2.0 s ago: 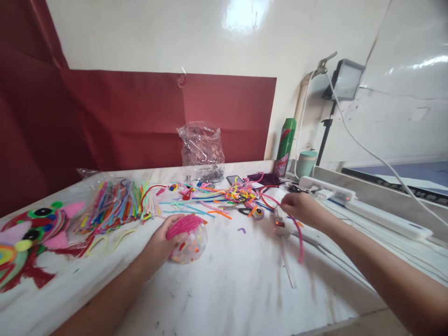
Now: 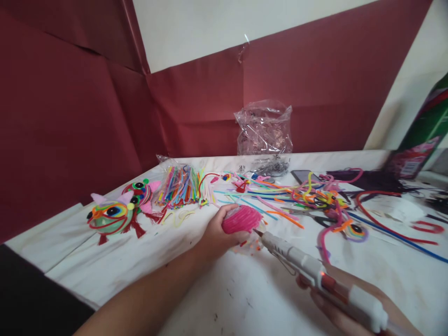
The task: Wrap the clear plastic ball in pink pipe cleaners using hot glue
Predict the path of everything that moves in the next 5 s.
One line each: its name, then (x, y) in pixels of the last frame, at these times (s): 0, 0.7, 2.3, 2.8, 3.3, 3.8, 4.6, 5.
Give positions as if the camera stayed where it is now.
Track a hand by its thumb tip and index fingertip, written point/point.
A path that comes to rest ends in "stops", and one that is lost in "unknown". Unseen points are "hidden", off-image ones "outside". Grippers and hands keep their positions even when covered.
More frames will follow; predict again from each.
white hot glue gun: (318, 276) (320, 273) hidden (321, 273) (322, 271) (322, 268) (321, 272) (321, 267)
right hand: (316, 296)/(310, 273) (311, 291)/(314, 296) unknown

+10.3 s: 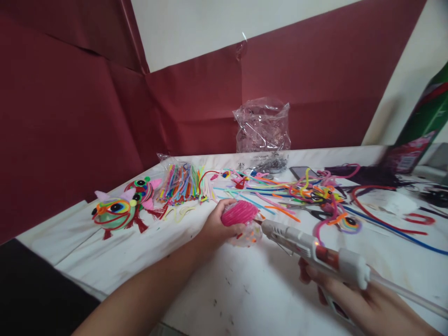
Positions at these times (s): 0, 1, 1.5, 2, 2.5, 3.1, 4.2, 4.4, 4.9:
right hand: (313, 268)/(309, 277) (311, 264)/(305, 276) (314, 259)/(306, 274) (315, 265)/(307, 279) (312, 269)/(306, 280) (313, 274)/(303, 279) (314, 275)/(303, 276) (312, 270)/(304, 279) (311, 272)/(305, 285)

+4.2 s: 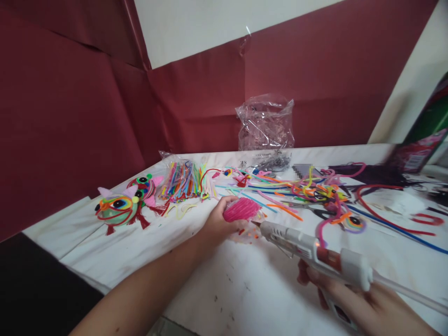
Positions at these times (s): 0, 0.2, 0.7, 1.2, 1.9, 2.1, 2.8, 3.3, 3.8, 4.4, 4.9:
white hot glue gun: (315, 251) (316, 251) (316, 249) (319, 241) (318, 245) (319, 246) (316, 250) (318, 245) (314, 249) stops
right hand: (316, 273)/(305, 274) (315, 269)/(306, 277) (314, 270)/(307, 283) (317, 258)/(308, 276) (317, 264)/(309, 280) (316, 268)/(308, 280) (317, 267)/(311, 281) (317, 265)/(310, 278) (313, 270)/(307, 281) (317, 276)/(308, 282) (316, 268)/(307, 272)

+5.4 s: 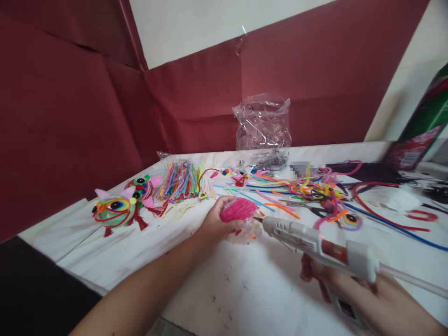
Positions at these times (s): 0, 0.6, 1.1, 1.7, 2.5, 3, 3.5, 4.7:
white hot glue gun: (318, 245) (314, 248) (316, 244) (316, 237) (374, 223) (399, 217) (386, 230) (386, 230)
long pink pipe cleaner: (317, 226) (317, 226) (317, 226) (317, 226) (317, 226) (317, 226) (334, 269) (382, 326)
left hand: (248, 224)/(237, 203) (248, 226)/(239, 203) (248, 227)/(238, 203) (246, 227)/(237, 203) (240, 219)/(234, 199) (241, 216)/(235, 198) (239, 218)/(234, 200) (238, 226)/(236, 203)
right hand: (317, 262)/(312, 280) (313, 269)/(308, 282) (313, 264)/(309, 280) (316, 250)/(307, 271) unknown

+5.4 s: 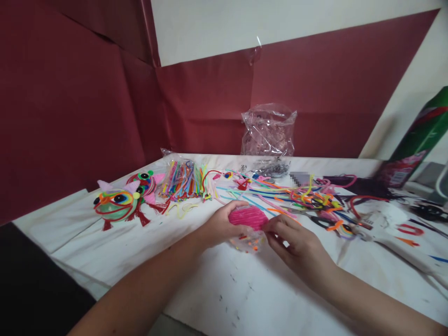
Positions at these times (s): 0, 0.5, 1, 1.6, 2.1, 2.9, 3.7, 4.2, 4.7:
long pink pipe cleaner: hidden hidden hidden outside (405, 281) (400, 284) (427, 305) (420, 295) (429, 295)
left hand: (254, 234)/(250, 207) (255, 235)/(250, 208) (250, 231)/(247, 208) (252, 234)/(251, 209) (253, 226)/(250, 209) (256, 232)/(251, 210) (255, 224)/(252, 212) (256, 237)/(252, 212) (258, 240)/(252, 212)
right hand: (269, 232)/(262, 236) (268, 235)/(260, 237) (271, 231)/(269, 238) (269, 228)/(272, 237) (267, 227)/(275, 236) (267, 232)/(275, 238) stops

